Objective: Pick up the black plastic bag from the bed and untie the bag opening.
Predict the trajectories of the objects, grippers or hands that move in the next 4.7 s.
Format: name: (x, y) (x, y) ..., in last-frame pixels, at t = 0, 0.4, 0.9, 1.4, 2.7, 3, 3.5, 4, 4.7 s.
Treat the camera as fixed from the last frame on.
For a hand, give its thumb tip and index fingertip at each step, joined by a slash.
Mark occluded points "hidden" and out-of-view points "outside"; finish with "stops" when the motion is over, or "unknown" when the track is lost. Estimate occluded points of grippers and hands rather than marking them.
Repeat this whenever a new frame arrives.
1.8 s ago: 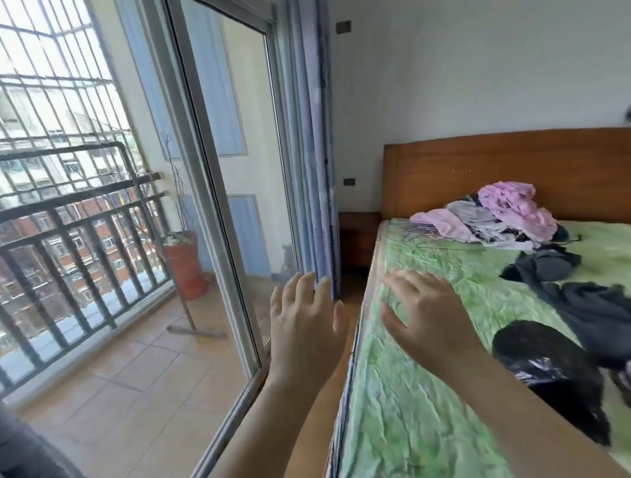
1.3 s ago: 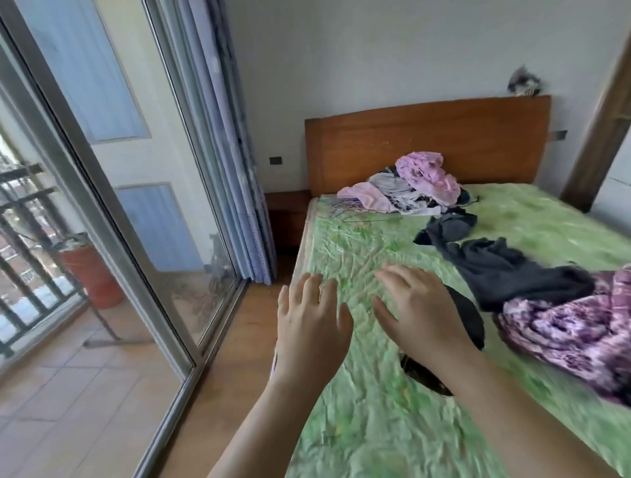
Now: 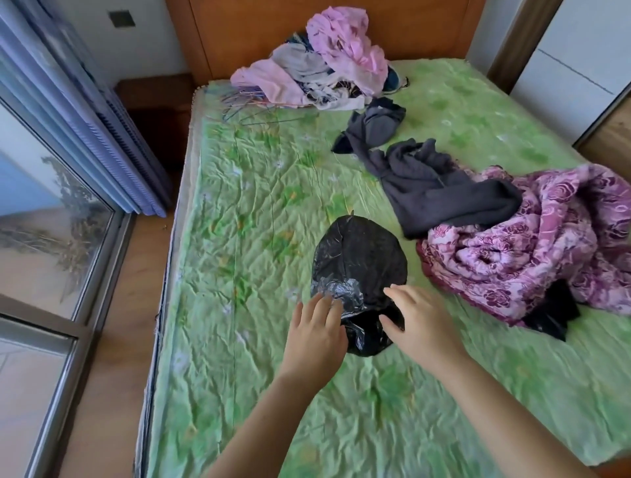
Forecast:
black plastic bag: (359, 276) (359, 276) (362, 275) (359, 330) outside hidden hidden hidden outside
left hand: (336, 332)/(334, 308) (351, 323)/(346, 304) (353, 309)/(347, 292) (367, 294)/(357, 272) unknown
right hand: (383, 318)/(387, 294) (372, 309)/(371, 291) (375, 301)/(368, 299) (371, 288)/(361, 282) unknown

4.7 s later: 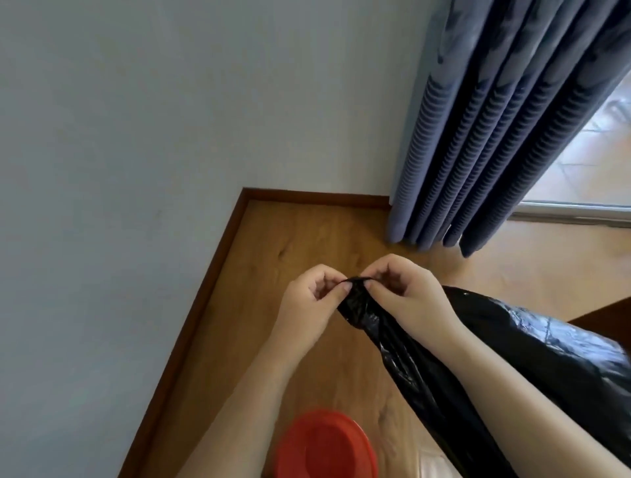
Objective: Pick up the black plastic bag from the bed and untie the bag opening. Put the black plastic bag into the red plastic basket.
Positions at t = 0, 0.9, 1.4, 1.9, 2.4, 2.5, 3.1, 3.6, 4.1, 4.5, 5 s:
black plastic bag: (483, 365) (281, 404) (248, 455) (280, 446) (297, 409) (297, 405) (291, 444) outside (305, 471) (373, 436) (405, 392)
red plastic basket: (325, 450) (325, 450) (325, 450) (323, 462) (356, 377) (360, 370) (358, 385) stops
left hand: (347, 285)/(352, 288) (330, 426)/(334, 433) (305, 434)/(307, 437) (276, 414)/(280, 414) (298, 391)/(303, 391) (299, 395)/(303, 394) (304, 417)/(307, 421) (262, 431)/(259, 424) (286, 419)/(288, 419) (329, 381)/(331, 386) (373, 340)/(387, 350)
right hand: (364, 282)/(358, 280) (336, 437)/(335, 411) (336, 437)/(335, 427) (364, 450)/(363, 444) (392, 396)/(395, 396) (393, 393)/(397, 393) (300, 427)/(301, 393) (274, 423)/(266, 428) (311, 396)/(305, 402) (451, 368)/(437, 378) (490, 339)/(470, 332)

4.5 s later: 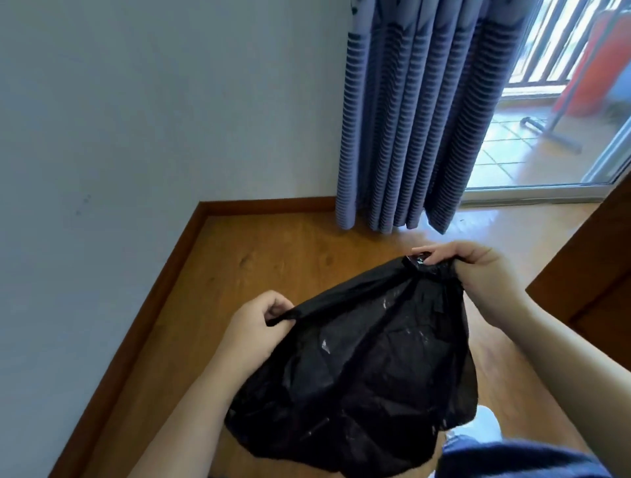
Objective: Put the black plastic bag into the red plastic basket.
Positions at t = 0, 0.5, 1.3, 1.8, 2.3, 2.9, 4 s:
black plastic bag: (360, 370) (394, 332) (385, 360) (381, 358) (375, 359) (361, 359) (343, 359)
left hand: (296, 318)/(297, 317) (347, 277)/(364, 276) (367, 358)/(350, 325) (340, 335)/(336, 317) (345, 320)/(332, 307) (322, 316)/(326, 314) (257, 337)/(259, 334)
right hand: (440, 270)/(425, 264) (475, 257)/(452, 252) (430, 337)/(425, 306) (413, 317)/(400, 299) (364, 322)/(334, 300) (340, 315)/(325, 304) (345, 336)/(332, 329)

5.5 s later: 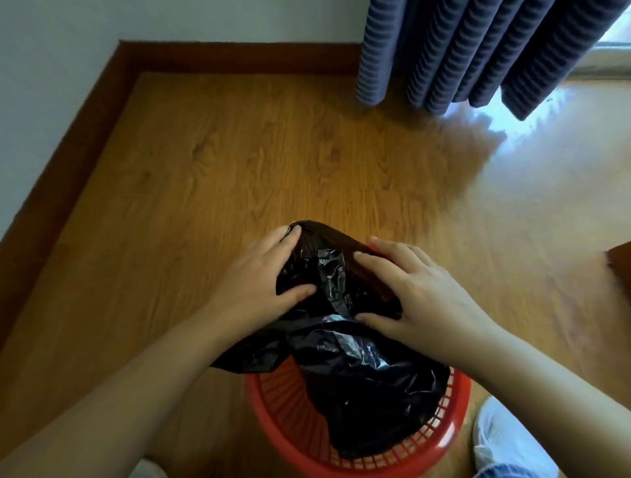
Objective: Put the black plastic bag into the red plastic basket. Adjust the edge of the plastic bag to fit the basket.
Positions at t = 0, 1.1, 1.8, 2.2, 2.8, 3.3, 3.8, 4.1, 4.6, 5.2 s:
black plastic bag: (345, 340) (372, 330) (343, 290) (331, 276) (308, 286) (317, 254) (327, 252) (320, 246) (322, 238) (312, 236)
red plastic basket: (355, 379) (356, 377) (343, 336) (334, 317) (335, 301) (342, 247) (341, 243) (337, 242) (337, 236) (325, 233)
left hand: (317, 279)/(299, 217) (315, 262)/(320, 251) (275, 239)/(279, 232) (286, 234)/(271, 212) (348, 417)/(344, 353) (325, 340)/(324, 334) (337, 329)/(330, 338) (356, 328)/(343, 314) (317, 328)/(325, 315) (322, 326)/(321, 295)
right hand: (354, 315)/(352, 247) (432, 261)/(447, 264) (391, 327)/(387, 259) (418, 283)/(405, 283) (386, 390)/(374, 329) (385, 312)/(394, 314) (408, 325)/(394, 317) (396, 331)/(379, 323) (401, 300)/(403, 275) (388, 293)/(389, 275)

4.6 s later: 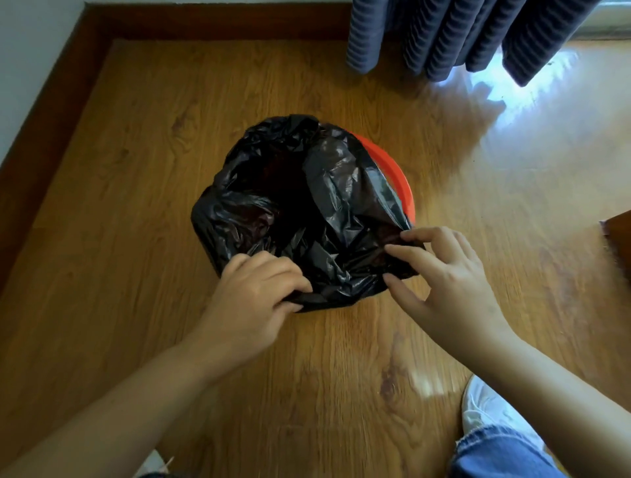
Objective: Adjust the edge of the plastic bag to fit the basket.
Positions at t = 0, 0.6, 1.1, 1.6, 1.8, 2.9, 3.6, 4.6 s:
black plastic bag: (304, 212) (292, 209) (299, 203) (301, 216) (296, 217) (293, 208) (307, 225) (326, 224)
red plastic basket: (320, 209) (307, 206) (309, 203) (308, 216) (302, 217) (295, 208) (309, 225) (329, 224)
left hand: (300, 306)/(308, 292) (303, 303)/(303, 272) (352, 300)/(353, 276) (252, 295)/(275, 289) (239, 293)/(263, 287) (342, 306)/(334, 280) (285, 328)/(303, 318) (247, 238)/(245, 234)
right hand: (388, 275)/(391, 249) (375, 269)/(375, 249) (406, 265)/(402, 253) (396, 242)/(395, 237) (361, 251)/(377, 243) (396, 261)/(397, 271) (341, 318)/(334, 270) (362, 309)/(369, 288)

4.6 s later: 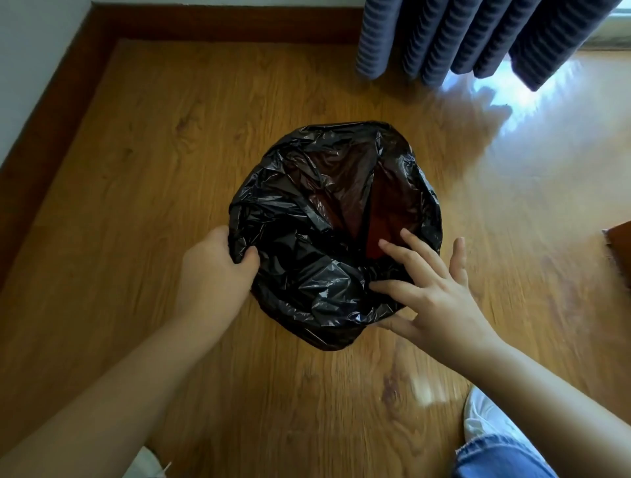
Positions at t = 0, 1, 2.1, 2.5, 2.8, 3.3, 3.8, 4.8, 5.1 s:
black plastic bag: (333, 229) (347, 332) (342, 354) (363, 309) (381, 285) (418, 276) (422, 290) (429, 321) (430, 318)
red plastic basket: (335, 229) (347, 331) (344, 352) (364, 309) (383, 286) (421, 276) (423, 290) (431, 320) (432, 317)
left hand: (253, 241)/(250, 237) (274, 271)/(285, 228) (280, 267)/(294, 227) (277, 258)/(287, 217) (289, 263)/(293, 221) (315, 286)/(306, 256) (316, 292)/(308, 262) (322, 282)/(323, 240) (320, 285)/(317, 244)
right hand: (369, 315)/(374, 294) (333, 359)/(329, 285) (336, 357)/(336, 294) (357, 318)/(362, 270) (334, 335)/(348, 280) (335, 293)/(358, 241) (327, 311)/(341, 275) (320, 314)/(339, 252) (320, 326)/(338, 271)

